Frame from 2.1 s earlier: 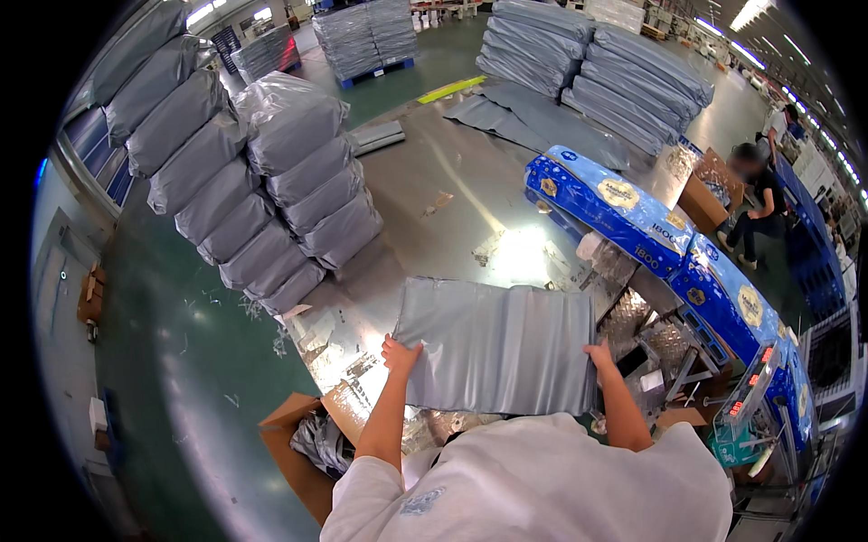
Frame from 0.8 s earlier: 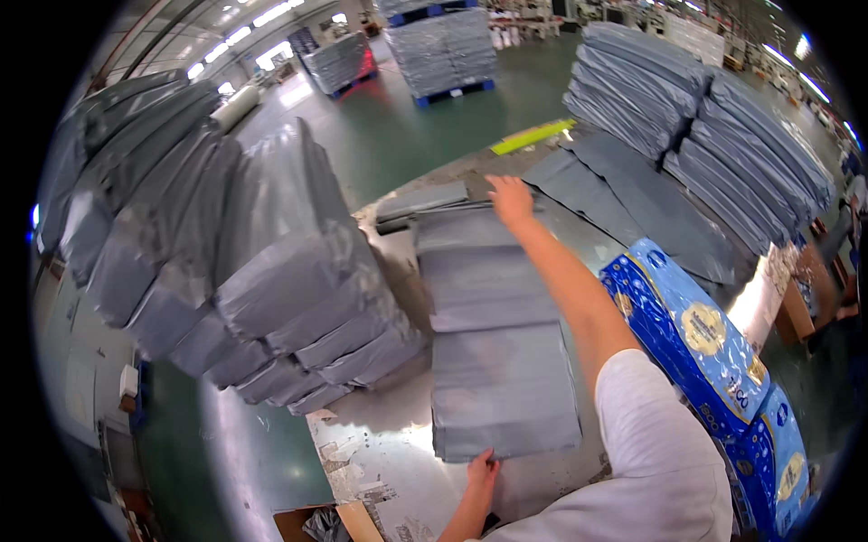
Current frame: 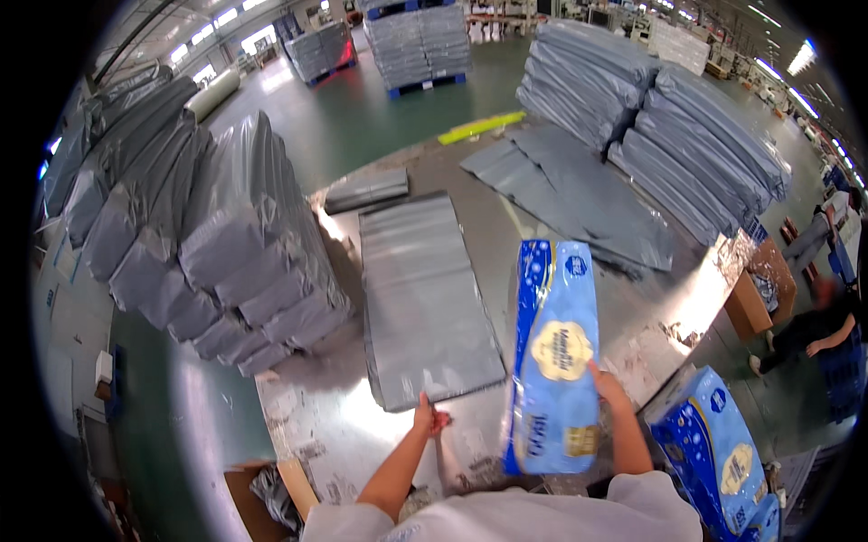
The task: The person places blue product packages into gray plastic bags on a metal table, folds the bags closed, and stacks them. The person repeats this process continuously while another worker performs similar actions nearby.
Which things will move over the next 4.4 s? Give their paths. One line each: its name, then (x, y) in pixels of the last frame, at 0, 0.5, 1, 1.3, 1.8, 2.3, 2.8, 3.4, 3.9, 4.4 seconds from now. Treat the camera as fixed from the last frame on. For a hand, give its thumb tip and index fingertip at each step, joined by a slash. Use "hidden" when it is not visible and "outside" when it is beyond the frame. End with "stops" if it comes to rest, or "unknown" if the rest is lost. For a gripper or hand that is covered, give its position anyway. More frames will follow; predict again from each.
blue tissue package: (553, 355) (541, 365) (455, 439) (453, 464) (453, 460) (453, 460) (453, 460) (453, 460) hidden hidden
gray plastic mailer bag: hidden hidden hidden hidden (422, 295) (425, 304) (422, 317) (428, 372) (430, 388) (431, 385)
left hand: (427, 392)/(447, 413) (507, 403)/(503, 388) (420, 499)/(426, 491) (376, 416)/(374, 403) (394, 373)/(395, 362) (387, 376)/(390, 378) (394, 423)/(395, 423) (416, 494)/(414, 492) (441, 500)/(437, 498) (461, 490)/(463, 480)
right hand: (594, 363)/(596, 374) (575, 384)/(565, 377) (489, 481)/(500, 450) (505, 488)/(504, 476) (478, 348)/(478, 343) (491, 371)/(491, 365) (493, 406)/(497, 406) (506, 480)/(514, 477) (493, 486)/(498, 493) (493, 491)/(495, 496)

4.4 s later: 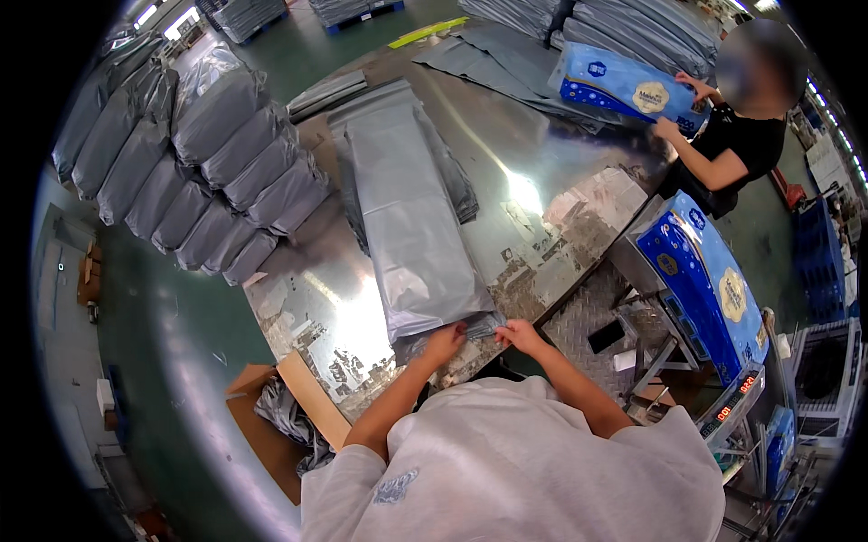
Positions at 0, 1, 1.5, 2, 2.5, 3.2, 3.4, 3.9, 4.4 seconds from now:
gray plastic mailer bag: (414, 228) (419, 232) (419, 229) (410, 222) (405, 205) (402, 192) (379, 174) (198, 53) (186, 83)
left hand: (463, 337)/(463, 327) (334, 402)/(333, 405) (348, 371)/(348, 355) (395, 347)/(407, 332) (373, 306)/(376, 308) (379, 258)/(372, 248) (354, 252)/(345, 239) (129, 127)/(150, 118) (212, 371)/(218, 331)
right hand: (495, 330)/(499, 338) (501, 319)/(506, 333) (506, 319)/(510, 320) (504, 319)/(476, 304) (487, 262)/(478, 254) (448, 223)/(447, 219) (438, 198)/(439, 186) (224, 12)/(218, 38) (358, 171)/(362, 154)

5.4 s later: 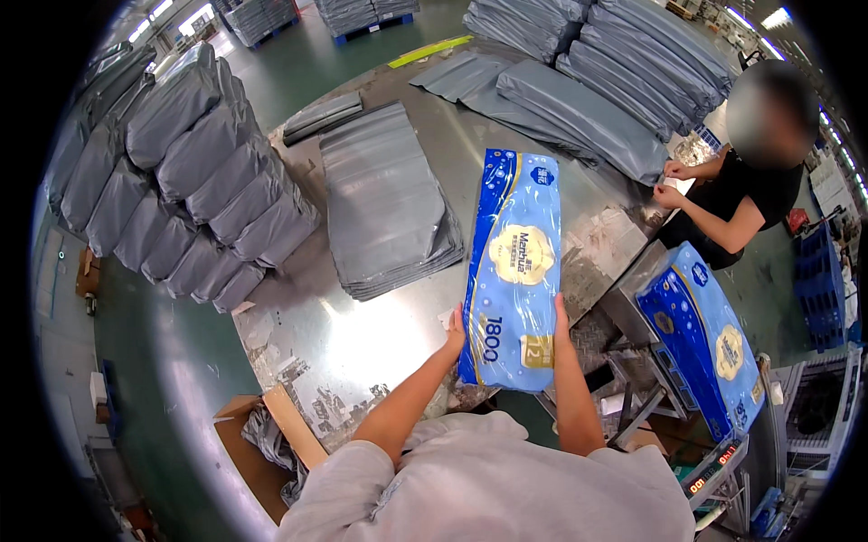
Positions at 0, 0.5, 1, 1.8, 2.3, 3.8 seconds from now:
blue tissue package: (514, 268) (445, 297) (438, 349) (438, 349) (438, 349) hidden
gray plastic mailer bag: hidden hidden (385, 177) (386, 187) (392, 224) (407, 270)
left hand: (469, 314)/(462, 304) (422, 391)/(404, 361) (351, 292)/(346, 274) (361, 271)/(359, 267) (382, 345)/(382, 347) (453, 395)/(449, 391)
right hand: (556, 296)/(538, 295) (489, 358)/(488, 337) (463, 249)/(466, 247) (457, 243)/(456, 240) (480, 319)/(483, 318) (495, 372)/(491, 376)

